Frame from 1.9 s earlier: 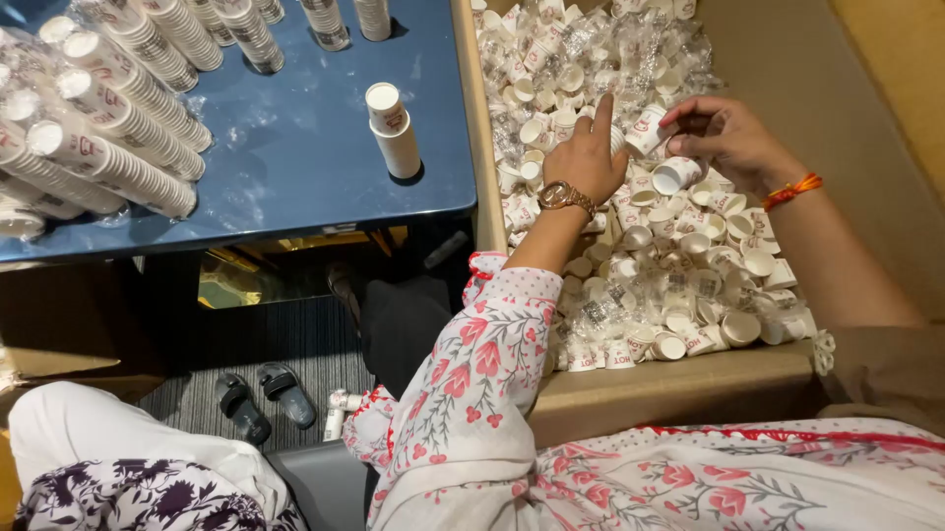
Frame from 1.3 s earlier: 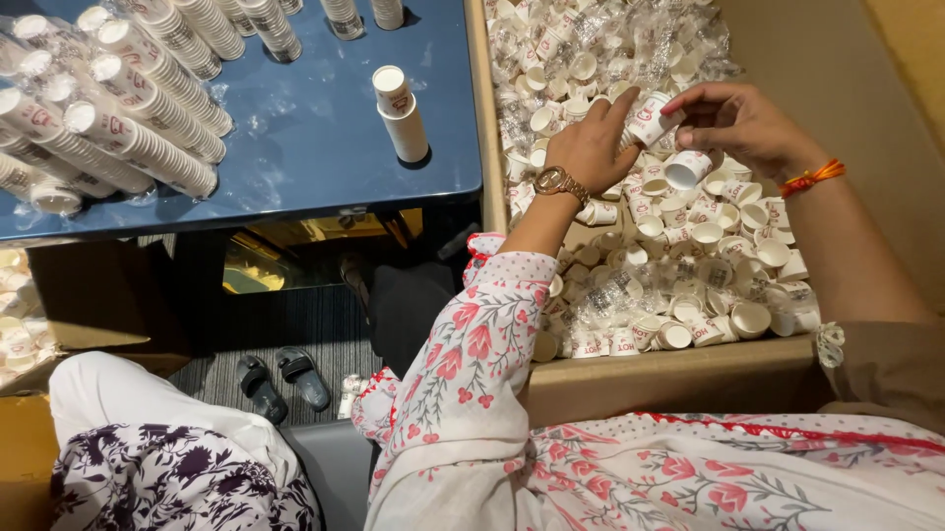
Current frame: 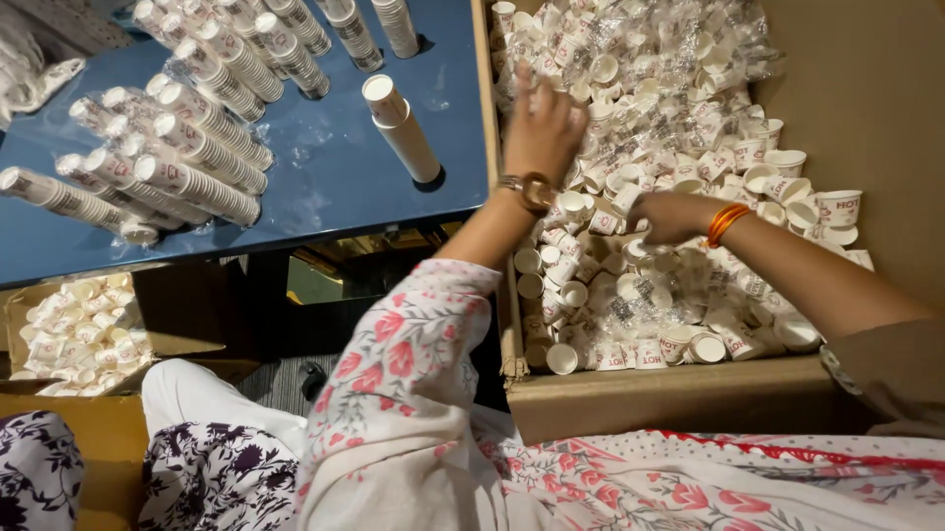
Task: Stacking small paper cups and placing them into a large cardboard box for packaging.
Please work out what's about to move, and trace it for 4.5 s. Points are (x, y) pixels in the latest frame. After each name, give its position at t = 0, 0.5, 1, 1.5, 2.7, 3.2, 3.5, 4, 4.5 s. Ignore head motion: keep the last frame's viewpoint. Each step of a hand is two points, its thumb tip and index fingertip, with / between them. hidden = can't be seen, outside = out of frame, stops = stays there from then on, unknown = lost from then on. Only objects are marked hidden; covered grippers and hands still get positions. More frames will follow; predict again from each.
clear plastic sleeve: (657, 298) (657, 298) (666, 252) (635, 161) (579, 206) (567, 213) (568, 201) (592, 188) (480, 145)
left hand: (567, 136)/(577, 103) (644, 176)/(649, 145) (411, 69)/(363, 51) (610, 116)/(577, 49) (659, 159)/(657, 114) (620, 128)/(612, 127) (602, 120)/(595, 124) (604, 114)/(607, 124) (461, 94)/(499, 94)
right hand: (646, 245)/(630, 231) (624, 243)/(621, 236) (639, 223)/(651, 224) (699, 154)/(684, 147) (644, 165)/(642, 123) (643, 155)/(646, 121) (657, 132)/(665, 133) (655, 148)/(655, 132) (515, 63)/(517, 59)

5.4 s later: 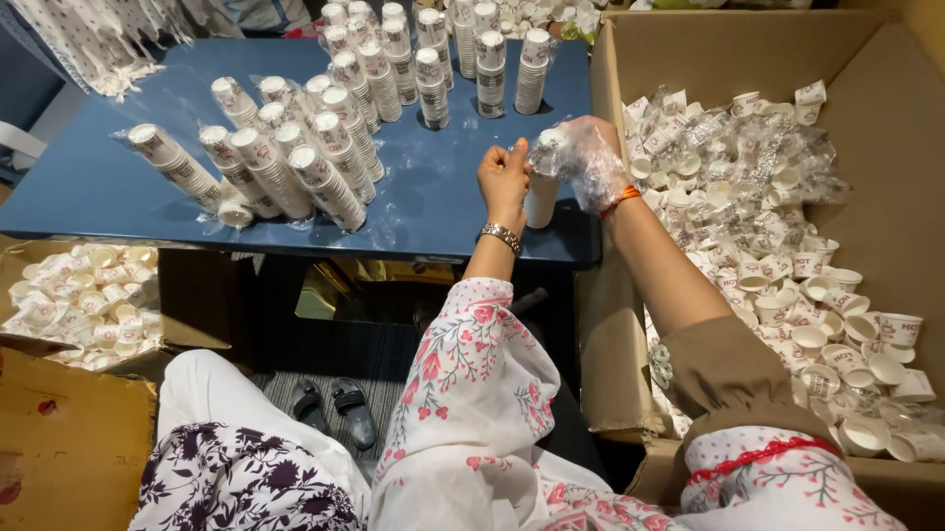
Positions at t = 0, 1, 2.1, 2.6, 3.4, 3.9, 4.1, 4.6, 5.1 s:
stack of white paper cups: (543, 180) (543, 180) (471, 293) (448, 329) (451, 312) (415, 260) (333, 212) (345, 170) (345, 170)
clear plastic sleeve: (579, 159) (505, 192) (473, 293) (450, 327) (453, 312) (416, 260) (333, 212) (345, 170) (345, 170)
left hand: (524, 140)/(512, 164) (490, 233)/(483, 236) (412, 270)/(430, 259) (408, 272)/(421, 275) (422, 262)/(438, 250) (443, 240)/(409, 228) (378, 216)/(322, 231) (372, 213)/(315, 226) (615, 229)/(625, 192)
right hand: (559, 130)/(556, 137) (514, 224)/(518, 224) (448, 250)/(455, 242) (434, 264)/(443, 265) (436, 258)/(446, 263) (452, 220)/(449, 226) (452, 233)/(451, 222) (464, 232)/(462, 216) (484, 246)/(484, 239)

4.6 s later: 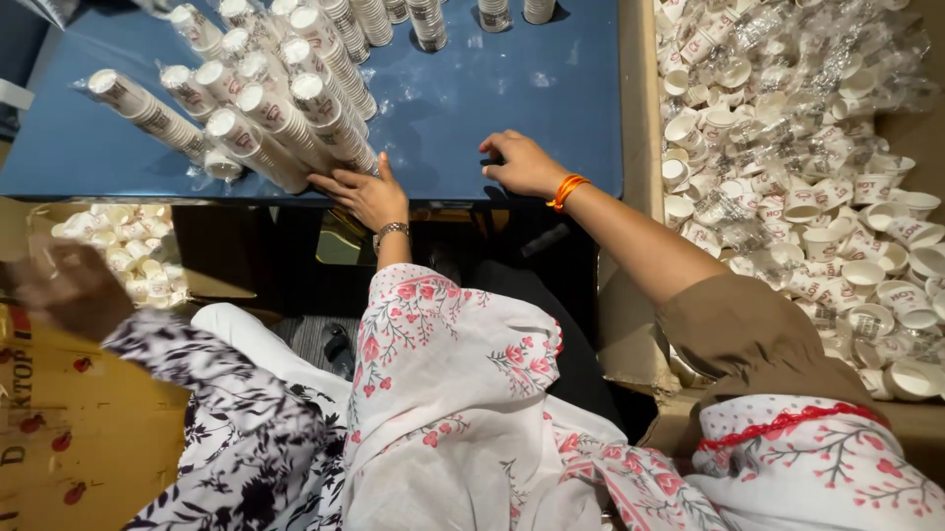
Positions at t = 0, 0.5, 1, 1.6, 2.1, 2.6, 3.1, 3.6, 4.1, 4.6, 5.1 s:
stack of white paper cups: hidden hidden hidden hidden hidden hidden (708, 269) (828, 136) (786, 128) (796, 136) (774, 131)
left hand: (384, 152)/(325, 169) (661, 161)/(676, 116) (791, 181)/(813, 151) (738, 131)/(730, 116) (725, 143)/(727, 128) (722, 146)/(728, 129) (724, 143)/(732, 130) (811, 186)/(825, 108) (802, 154)/(789, 91) (813, 157)/(817, 95) (802, 145)/(788, 103)
right hand: (486, 170)/(482, 152) (511, 187)/(510, 178) (725, 194)/(715, 182) (656, 258)/(649, 248) (619, 292)/(614, 286) (639, 335)/(633, 332) (712, 288)/(680, 274) (877, 124)/(830, 112) (794, 133)/(796, 105) (813, 137)/(796, 113) (820, 107)/(804, 111)

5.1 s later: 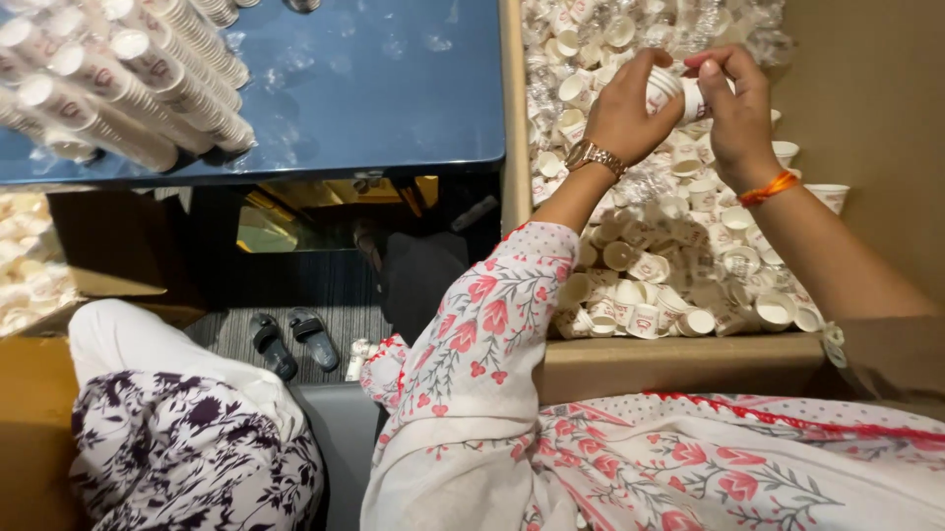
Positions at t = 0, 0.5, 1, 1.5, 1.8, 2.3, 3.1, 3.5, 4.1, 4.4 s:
stack of white paper cups: (664, 93) (657, 91) (634, 95) (632, 105) (633, 112) (647, 114) (683, 114) (663, 106) (645, 95) (616, 88)
left hand: (691, 105)/(675, 64) (687, 106)/(661, 41) (658, 99)/(637, 63) (652, 118)/(636, 77) (648, 127)/(636, 85) (649, 135)/(646, 86) (700, 135)/(678, 91) (688, 109)/(652, 82) (668, 89)/(636, 63) (651, 107)/(630, 73)
right hand: (703, 65)/(690, 70) (711, 81)/(701, 88) (594, 221)/(585, 204) (578, 315)/(592, 302) (585, 323)/(600, 334) (682, 116)/(685, 95) (736, 44)/(728, 30) (684, 86)/(676, 60) (640, 129)/(635, 126) (562, 112)/(556, 102)

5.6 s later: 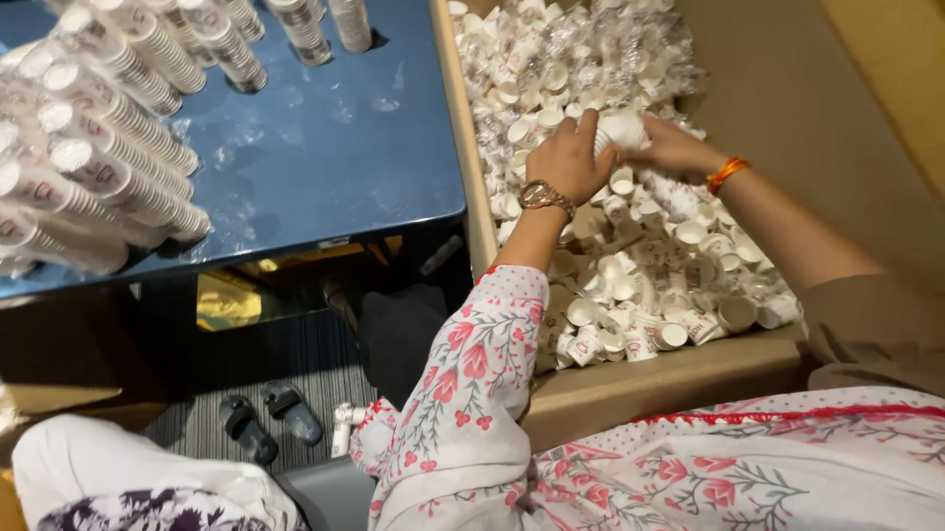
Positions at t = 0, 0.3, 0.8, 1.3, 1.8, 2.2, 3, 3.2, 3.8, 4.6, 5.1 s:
stack of white paper cups: (605, 137) (612, 156) (609, 158) (638, 177) (594, 138) (611, 143) (606, 144) (604, 144) (614, 149) (617, 165) (606, 150)
left hand: (614, 151)/(590, 121) (633, 158)/(613, 88) (624, 170)/(617, 103) (644, 204)/(638, 127) (610, 144)/(587, 101) (618, 155)/(608, 101) (615, 165)/(607, 112) (613, 163)/(607, 111) (613, 174)/(609, 102) (598, 193)/(626, 125) (605, 185)/(612, 114)
right hand: (615, 159)/(613, 133) (648, 100)/(671, 43) (627, 147)/(620, 160) (708, 102)/(665, 109) (574, 210)/(560, 202) (515, 348)/(503, 334) (522, 308)/(512, 293) (561, 242)/(550, 227) (652, 131)/(646, 110) (648, 161)/(635, 158) (638, 109)/(622, 101)

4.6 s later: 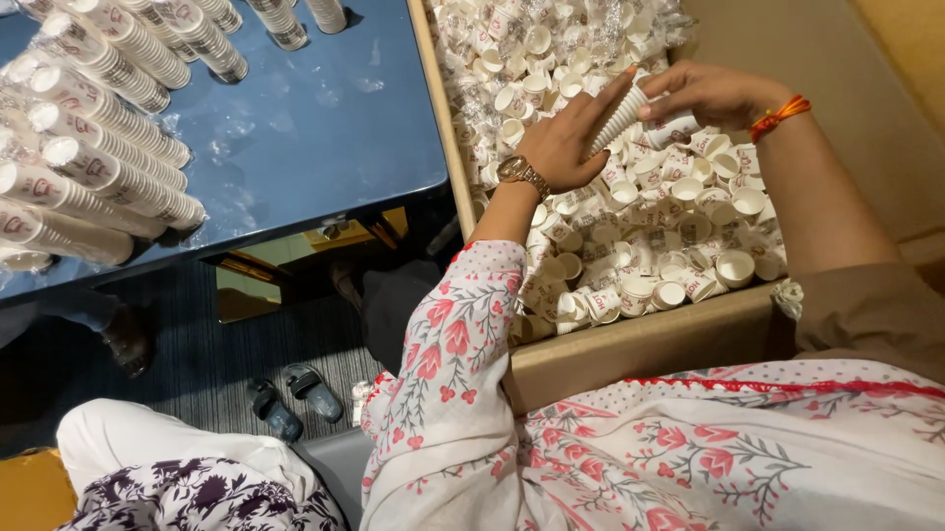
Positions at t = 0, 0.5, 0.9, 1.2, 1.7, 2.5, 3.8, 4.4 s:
stack of white paper cups: (617, 118) (603, 103) (589, 95) (597, 80) (601, 75) (628, 113) (506, 105) (497, 99)
left hand: (599, 149)/(623, 73) (605, 140)/(607, 63) (594, 118)/(570, 51) (598, 120)/(581, 45) (597, 121)/(583, 44) (613, 156)/(624, 64) (521, 80)/(466, 62) (516, 79)/(458, 49)
right hand: (650, 111)/(636, 110) (636, 55)/(618, 48) (561, 181)/(552, 179) (545, 324)/(542, 316) (554, 233)/(544, 218) (675, 101)/(666, 91) (529, 52)/(514, 19) (641, 119)/(637, 94)

